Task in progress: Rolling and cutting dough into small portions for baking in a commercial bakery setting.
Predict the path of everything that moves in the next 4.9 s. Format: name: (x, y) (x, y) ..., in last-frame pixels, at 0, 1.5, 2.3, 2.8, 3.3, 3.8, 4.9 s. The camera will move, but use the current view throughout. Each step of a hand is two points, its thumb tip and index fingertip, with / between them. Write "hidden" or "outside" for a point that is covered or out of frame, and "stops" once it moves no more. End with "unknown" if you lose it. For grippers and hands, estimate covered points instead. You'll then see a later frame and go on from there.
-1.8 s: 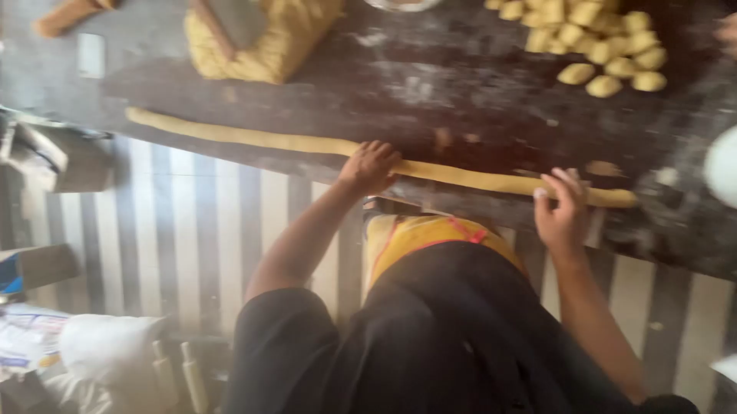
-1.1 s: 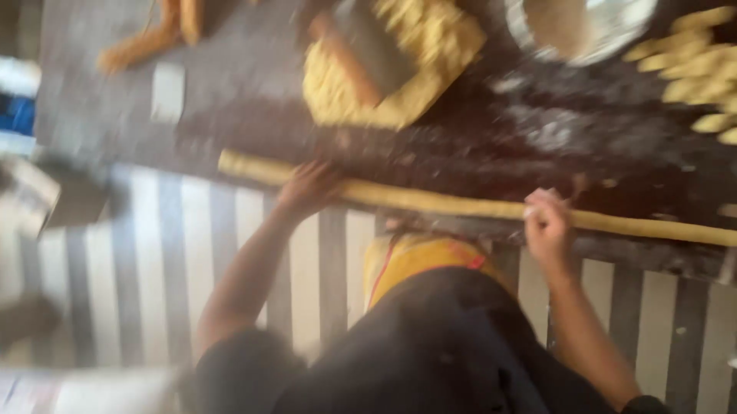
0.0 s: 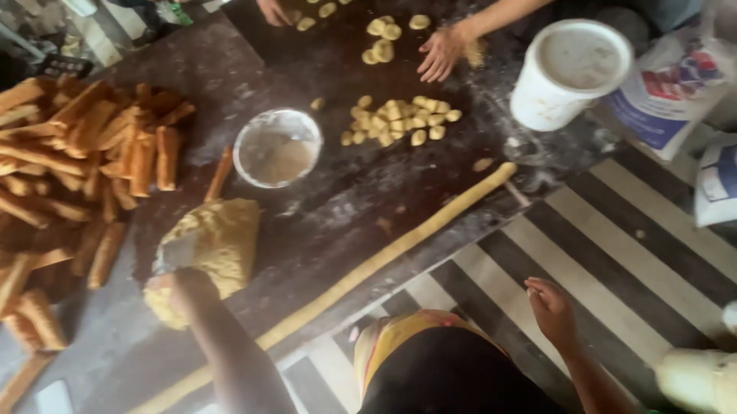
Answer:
wooden-handled dough scraper: (175, 255) (528, 135) (530, 137) (512, 145) (502, 178) (498, 188) (531, 141)
small cut dough piece: hidden hidden (496, 173) (504, 169) (512, 166) (468, 110) (468, 110)
left hand: (177, 276)/(152, 286) (533, 185)/(505, 174) (531, 183)/(505, 174) (517, 180)/(492, 175) (506, 208)/(478, 203) (495, 210)/(482, 214) (521, 172)/(488, 160)
right hand: (529, 290)/(526, 281) (509, 170)/(502, 163) (503, 177)/(494, 161) (506, 175)/(500, 168) (512, 159)/(508, 162) (494, 137)/(484, 133) (507, 169)/(494, 161)

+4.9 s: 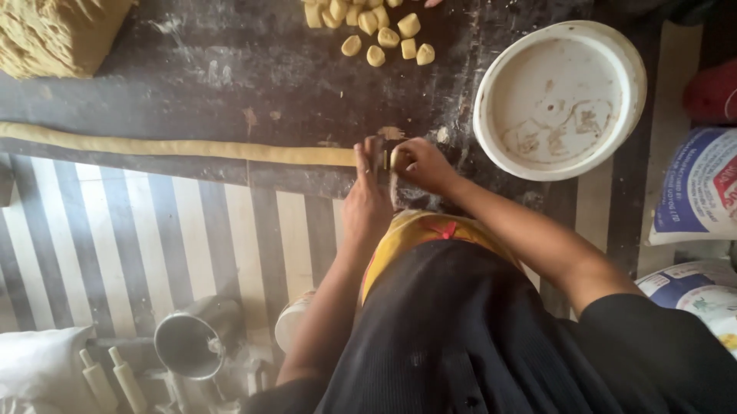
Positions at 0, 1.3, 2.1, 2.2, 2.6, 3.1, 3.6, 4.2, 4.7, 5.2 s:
wooden-handled dough scraper: (375, 164) (353, 158) (348, 161) (347, 162) (316, 158) (326, 153) (323, 152) (300, 162) (304, 145) (323, 158)
handful of cut dough pieces: (398, 159) (373, 154) (406, 66) (406, 66) (406, 66) (406, 66) (406, 66) (406, 66) (406, 66) hidden
handful of cut dough pieces: hidden hidden hidden hidden (346, 155) hidden hidden (344, 145) (361, 142) hidden
left hand: (382, 178)/(356, 142) (358, 184)/(342, 134) (346, 181)/(333, 141) (346, 187)/(328, 146) (322, 184)/(305, 135) (332, 175)/(316, 127) (329, 179)/(313, 129) (307, 190)/(289, 137) (315, 169)/(293, 121) (329, 178)/(316, 138)
right hand: (394, 160)/(391, 141) (360, 166)/(367, 145) (443, 99)/(445, 83) (425, 119)/(422, 112) (347, 169)/(343, 140) (342, 155)/(342, 153) (334, 157)/(338, 148) (331, 149)/(335, 142) (355, 130)/(354, 141) (388, 115)/(381, 101)

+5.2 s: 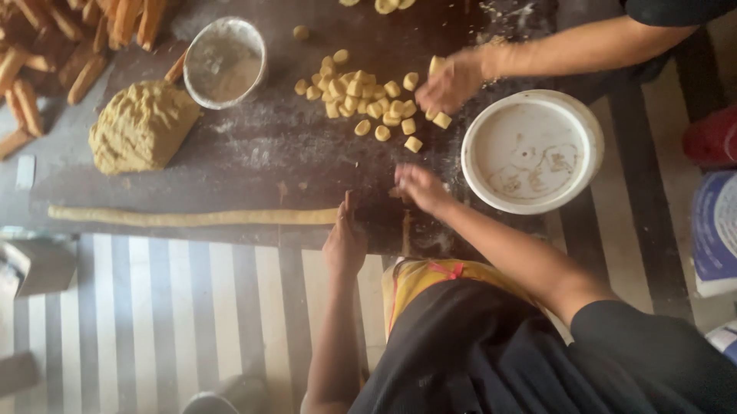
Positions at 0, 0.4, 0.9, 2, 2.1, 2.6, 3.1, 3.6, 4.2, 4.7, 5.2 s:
wooden-handled dough scraper: (349, 213) (359, 229) (328, 227) (328, 215) (330, 215) (342, 211) (327, 219) (327, 199) (323, 201) (310, 210) (301, 212)
handful of cut dough pieces: hidden hidden (358, 221) (372, 215) (371, 215) (358, 220) (343, 218) (405, 192) hidden hidden hidden
left hand: (353, 230)/(344, 196) (359, 242)/(356, 223) (328, 238)/(317, 206) (332, 236)/(316, 197) (333, 237)/(325, 197) (346, 231)/(336, 193) (330, 245)/(321, 202) (335, 217)/(322, 178) (333, 217)/(315, 182) (313, 234)/(302, 190) (304, 236)/(294, 195)
right hand: (400, 180)/(394, 170) (396, 210)/(394, 205) (367, 240)/(365, 207) (366, 213)/(365, 210) (364, 216)/(364, 212) (353, 220)/(357, 215) (336, 229)/(342, 210) (407, 174)/(394, 183) (392, 187)/(390, 177) (326, 216)/(322, 206) (342, 208)/(344, 205)

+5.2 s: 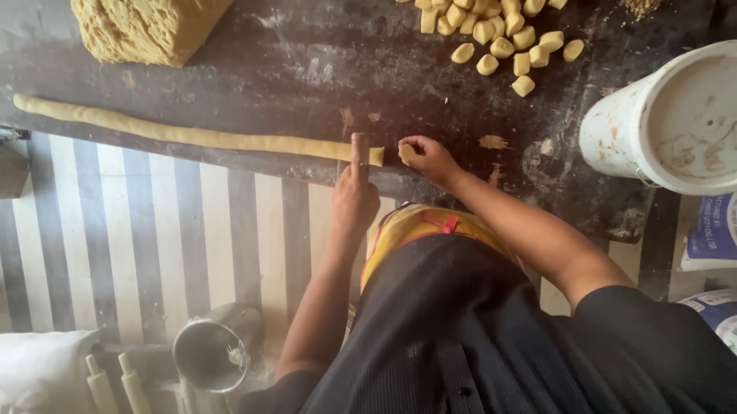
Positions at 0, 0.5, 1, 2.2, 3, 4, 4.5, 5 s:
wooden-handled dough scraper: (360, 158) (374, 153) (343, 167) (363, 185) (377, 192) (346, 145) (345, 146) (331, 159)
handful of cut dough pieces: (408, 153) (405, 153) (403, 154) (548, 75) hidden hidden hidden hidden
left hand: (362, 186)/(355, 137) (374, 174)/(363, 129) (349, 191)/(330, 145) (370, 192)/(350, 159) (377, 205)/(377, 186) (347, 168)/(335, 122) (347, 174)/(335, 125) (336, 187)/(327, 137)
right hand: (399, 153)/(397, 149) (373, 162)/(378, 152) (390, 153)/(390, 160) (547, 91)/(565, 48) (431, 169)/(427, 165) (359, 159)/(359, 147) (347, 161)/(353, 147) (385, 146)/(376, 150)

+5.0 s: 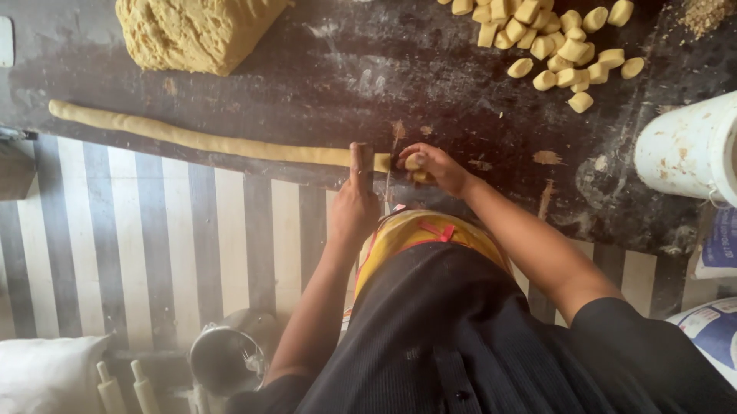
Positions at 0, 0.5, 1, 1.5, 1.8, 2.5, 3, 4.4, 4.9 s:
wooden-handled dough scraper: (363, 167) (372, 153) (357, 146) (371, 152) (365, 154) (350, 160) (325, 152) (342, 143) (331, 147)
handful of cut dough pieces: (416, 167) (388, 169) (542, 90) hidden hidden hidden hidden hidden hidden
handful of cut dough pieces: hidden hidden hidden hidden hidden hidden (358, 154) hidden (366, 140)
left hand: (365, 195)/(362, 145) (383, 160)/(360, 123) (365, 135)/(355, 133) (371, 162)/(362, 138) (367, 172)/(364, 160) (342, 181)/(341, 172) (328, 162)/(327, 125) (344, 162)/(330, 113) (334, 179)/(327, 120)
right hand: (415, 154)/(402, 157) (382, 170)/(388, 160) (575, 61)/(538, 59) (482, 156)/(480, 157) (465, 168)/(474, 172) (440, 151)/(449, 162) (367, 168)/(369, 128) (348, 156)/(349, 134) (351, 140)/(355, 137)

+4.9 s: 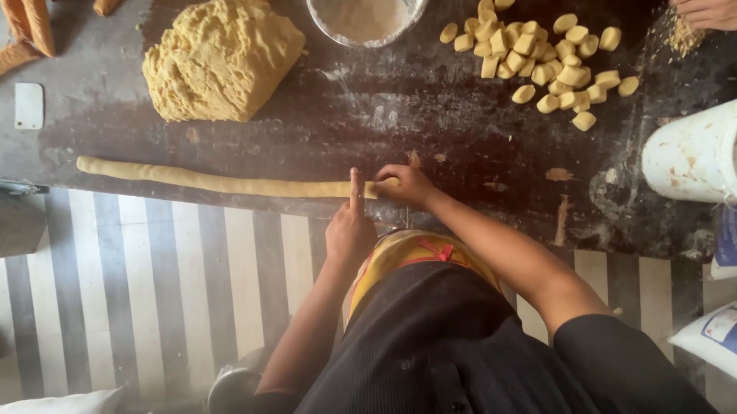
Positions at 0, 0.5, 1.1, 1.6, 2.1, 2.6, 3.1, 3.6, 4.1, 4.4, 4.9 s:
wooden-handled dough scraper: (358, 193) (356, 196) (351, 191) (361, 180) (375, 193) (383, 201) (391, 217) (381, 237) (136, 391) outside outside
handful of cut dough pieces: (387, 184) (382, 204) (553, 135) hidden hidden hidden hidden hidden hidden hidden hidden
left hand: (361, 223)/(353, 170) (364, 214)/(349, 172) (356, 201)/(356, 162) (363, 193)/(364, 159) (383, 198)/(380, 167) (384, 211)/(380, 190) (391, 228)/(396, 195) (374, 252)/(376, 246) (102, 409)/(70, 381) outside outside
right hand: (374, 185)/(376, 181) (371, 203)/(377, 201) (574, 130)/(572, 105) (509, 228)/(507, 223) (532, 217)/(531, 214) (541, 215)/(543, 219) (552, 218)/(557, 221) (568, 201)/(572, 211) (565, 191)/(571, 201) (572, 193)/(575, 205) (573, 193)/(575, 205)

